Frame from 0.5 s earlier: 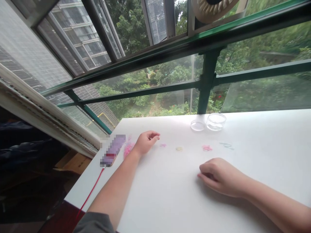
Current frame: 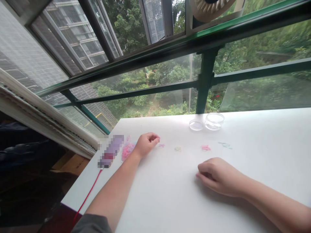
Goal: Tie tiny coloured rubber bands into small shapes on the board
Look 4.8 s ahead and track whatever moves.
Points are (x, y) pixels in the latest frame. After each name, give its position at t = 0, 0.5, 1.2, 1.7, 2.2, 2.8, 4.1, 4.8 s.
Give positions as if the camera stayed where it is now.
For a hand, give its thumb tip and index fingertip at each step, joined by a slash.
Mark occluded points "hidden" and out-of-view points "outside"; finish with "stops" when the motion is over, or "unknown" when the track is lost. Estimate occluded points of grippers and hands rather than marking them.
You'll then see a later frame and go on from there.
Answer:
tiny pink rubber band: (159, 139) (192, 172) (193, 171) (202, 143) stops
left hand: (159, 140)/(160, 141) (189, 173)/(192, 175) (191, 175)/(192, 173) (187, 168)/(189, 171) (187, 168)/(189, 170) (186, 165)/(186, 167) (181, 166)/(182, 169) (157, 144)/(159, 145)
right hand: (201, 175)/(212, 180) (198, 174)/(200, 179) (198, 172)/(200, 176) (199, 173)/(200, 176) (200, 172)/(200, 174) (198, 171)/(198, 171) (202, 173)/(202, 176) (200, 174)/(204, 176)

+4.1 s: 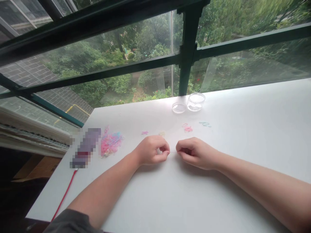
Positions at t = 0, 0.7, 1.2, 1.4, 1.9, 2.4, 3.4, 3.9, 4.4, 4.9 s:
left hand: (165, 152)/(166, 154) (140, 133)/(142, 134) (145, 134)/(147, 134) (146, 133)/(148, 134) (146, 132)/(148, 132) (144, 131)/(148, 130) (105, 124)/(108, 119) (104, 131)/(107, 127) (104, 129)/(106, 128) (105, 130)/(106, 130)

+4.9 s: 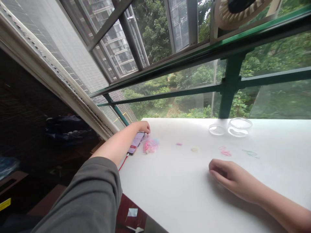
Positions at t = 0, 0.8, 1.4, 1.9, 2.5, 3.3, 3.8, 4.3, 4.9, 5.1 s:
tiny purple rubber band: (148, 134) (149, 133) (155, 134) (157, 129) (203, 151) (211, 165) stops
left hand: (149, 133)/(149, 134) (148, 133)/(150, 132) (154, 135)/(155, 135) (156, 129)/(157, 129) (202, 152)/(202, 152) (210, 166)/(213, 167) (208, 167)/(213, 166) (209, 169)/(211, 167) (210, 166)/(210, 168) (210, 166)/(209, 169)

